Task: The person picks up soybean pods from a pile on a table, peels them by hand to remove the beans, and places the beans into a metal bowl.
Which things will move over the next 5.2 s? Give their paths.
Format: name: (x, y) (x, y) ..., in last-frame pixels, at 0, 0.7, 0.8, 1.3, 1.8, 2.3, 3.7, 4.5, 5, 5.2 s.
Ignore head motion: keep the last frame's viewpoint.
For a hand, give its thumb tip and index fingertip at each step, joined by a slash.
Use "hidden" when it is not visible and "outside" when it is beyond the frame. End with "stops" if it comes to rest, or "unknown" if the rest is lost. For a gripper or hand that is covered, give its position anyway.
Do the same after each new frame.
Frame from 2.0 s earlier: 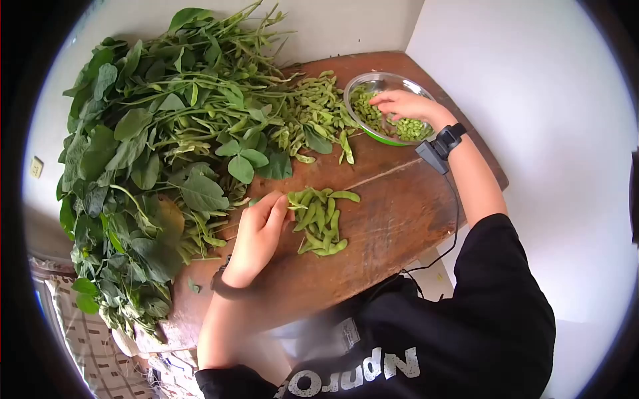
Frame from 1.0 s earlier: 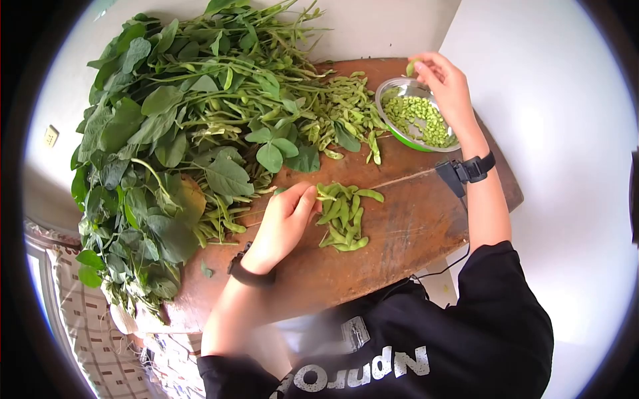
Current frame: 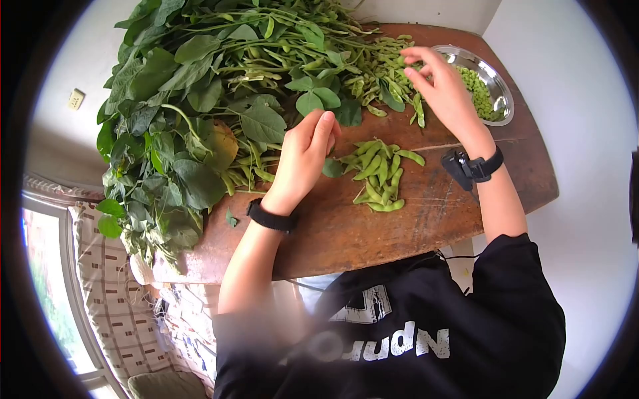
green soybean pod: (410, 157) (410, 157) (410, 157) (403, 152) (395, 146) (363, 107) hidden (352, 114) stops
left hand: (329, 114)/(332, 137) (288, 92)/(289, 90) (286, 90)/(287, 89) (324, 99)/(322, 98) (316, 99)/(311, 92) (348, 113)/(355, 124) (344, 133)/(342, 126) (343, 115)/(339, 115) (348, 120)/(343, 122) (349, 122)/(343, 120)
right hand: (408, 69)/(407, 55) (292, 253)/(275, 213) (291, 239)/(279, 196) (326, 183)/(327, 153) (406, 147)/(411, 139) (357, 112)/(349, 103) (357, 115)/(359, 133) (354, 118)/(356, 126) (356, 111)/(363, 108) (362, 111)/(369, 106)

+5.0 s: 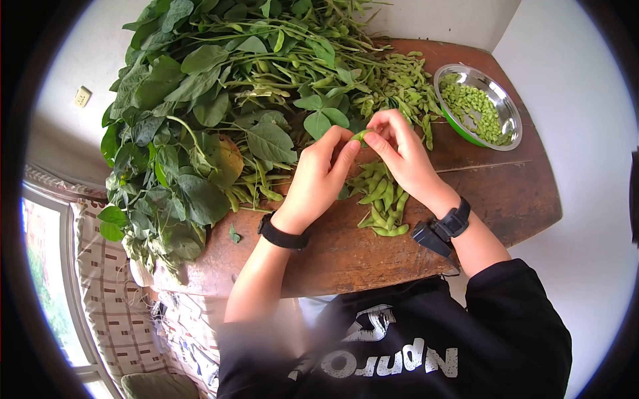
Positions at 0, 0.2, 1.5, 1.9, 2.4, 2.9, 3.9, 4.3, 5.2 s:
green soybean pod: (360, 136) (361, 135) (363, 138) (363, 141) (362, 143) (368, 158) (375, 160) (373, 157) (367, 160)
left hand: (357, 145)/(352, 146) (358, 147)/(351, 144) (360, 151)/(360, 150) (358, 144)/(356, 144) (358, 144)/(354, 149) (358, 147)/(357, 158) (361, 157)/(364, 155) (359, 154)/(359, 153) (360, 155)/(356, 151)
right hand: (365, 136)/(372, 132) (371, 136)/(378, 131) (369, 143)/(370, 140) (370, 146)/(373, 147) (366, 147)/(372, 142) (368, 140)/(366, 160) (377, 138)/(366, 153) (371, 134)/(370, 150) (371, 136)/(363, 141)

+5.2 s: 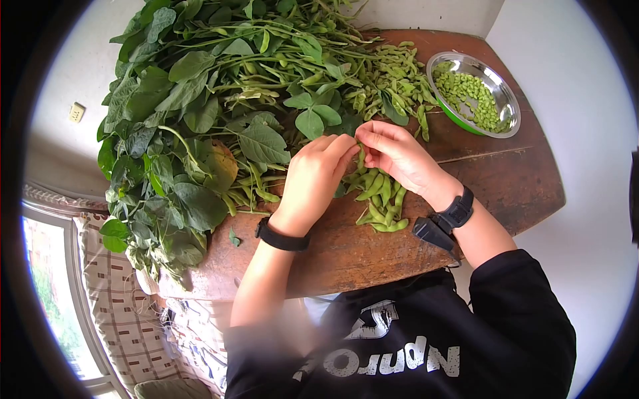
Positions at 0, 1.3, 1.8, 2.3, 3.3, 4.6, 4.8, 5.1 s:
green soybean pod: (360, 156) (361, 153) (362, 151) (353, 143) (357, 135) (355, 141) (354, 140) (351, 135)
left hand: (353, 151)/(348, 148) (353, 151)/(349, 147) (351, 148)/(345, 147) (343, 142)/(337, 143) (353, 146)/(345, 140) (348, 143)/(345, 143) (346, 139)/(348, 147) (345, 136)/(340, 140)
right hand: (363, 131)/(355, 137) (364, 132)/(355, 134) (378, 116)/(369, 120) (354, 146)/(358, 153) (371, 125)/(366, 134) (361, 137)/(359, 141) (361, 137)/(359, 141) (360, 134)/(358, 135)

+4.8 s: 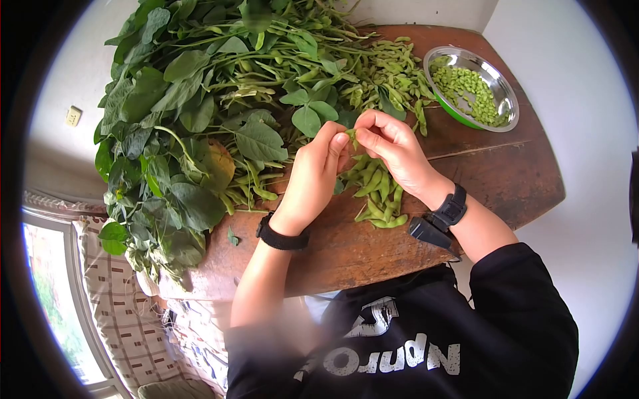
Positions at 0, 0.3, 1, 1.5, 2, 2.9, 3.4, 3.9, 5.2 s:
green soybean pod: (351, 136) (348, 131) (349, 133) (341, 130) (326, 120) (355, 119) (351, 125) (348, 126) (358, 136)
left hand: (343, 135)/(345, 143) (342, 131)/(337, 136) (346, 138)/(344, 140) (326, 128)/(332, 142) (311, 120)/(321, 140) (346, 140)/(350, 152) (337, 132)/(337, 128) (337, 134)/(337, 138) (348, 140)/(352, 144)
right hand: (358, 133)/(356, 137) (357, 130)/(356, 130) (358, 139)/(358, 134) (355, 138)/(355, 135) (388, 99)/(385, 95) (366, 120)/(366, 118) (362, 125)/(362, 124) (375, 115)/(371, 121) (363, 135)/(362, 138)

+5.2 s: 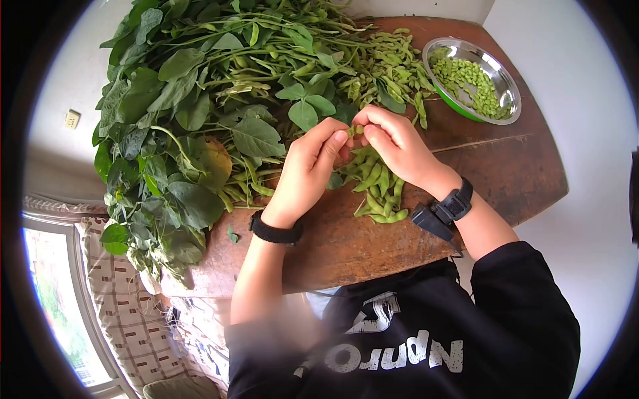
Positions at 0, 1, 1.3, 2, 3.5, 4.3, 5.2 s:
green soybean pod: (355, 130) (346, 123) (349, 121) (347, 131) (363, 103) hidden hidden
left hand: (345, 134)/(349, 138) (330, 126)/(330, 136) (345, 135)/(339, 143) (349, 136)/(341, 149) (333, 127)/(333, 143) (360, 147)/(348, 146) (334, 126)/(333, 134)
right hand: (360, 129)/(359, 132) (352, 122)/(354, 125) (359, 122)/(365, 121) (358, 138)/(350, 136) (373, 107)/(364, 106) (361, 113)/(349, 143) (429, 81)/(401, 80)

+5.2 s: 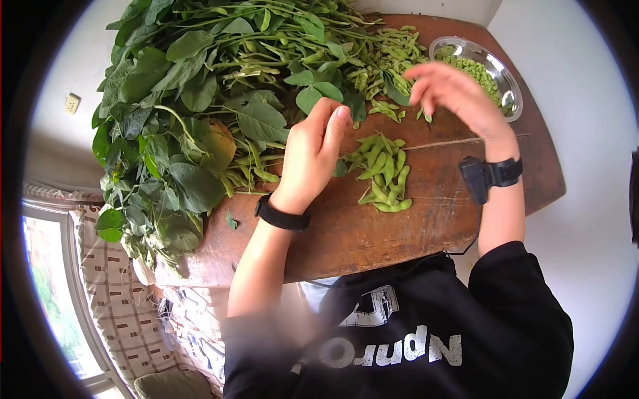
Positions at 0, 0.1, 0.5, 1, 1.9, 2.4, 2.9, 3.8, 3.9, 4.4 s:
plump green soybean pod: hidden hidden hidden (382, 114) (374, 115) (379, 101) (381, 96) (348, 97) (349, 98) (351, 111)
left hand: (345, 111)/(342, 120) (346, 112)/(343, 121) (343, 109)/(344, 122) (347, 113)/(341, 118) (363, 124)/(353, 119) (360, 127)/(357, 118) (361, 125)/(361, 123) (351, 118)/(352, 103) (352, 120)/(354, 105) (350, 110)/(333, 68)
right hand: (439, 73)/(410, 72) (394, 124)/(386, 119) (377, 141)/(371, 132) (389, 123)/(386, 114) (381, 112)/(379, 112) (396, 89)/(389, 94) (396, 82)/(387, 83) (368, 113)/(348, 106) (364, 123)/(345, 109) (367, 119)/(360, 116)

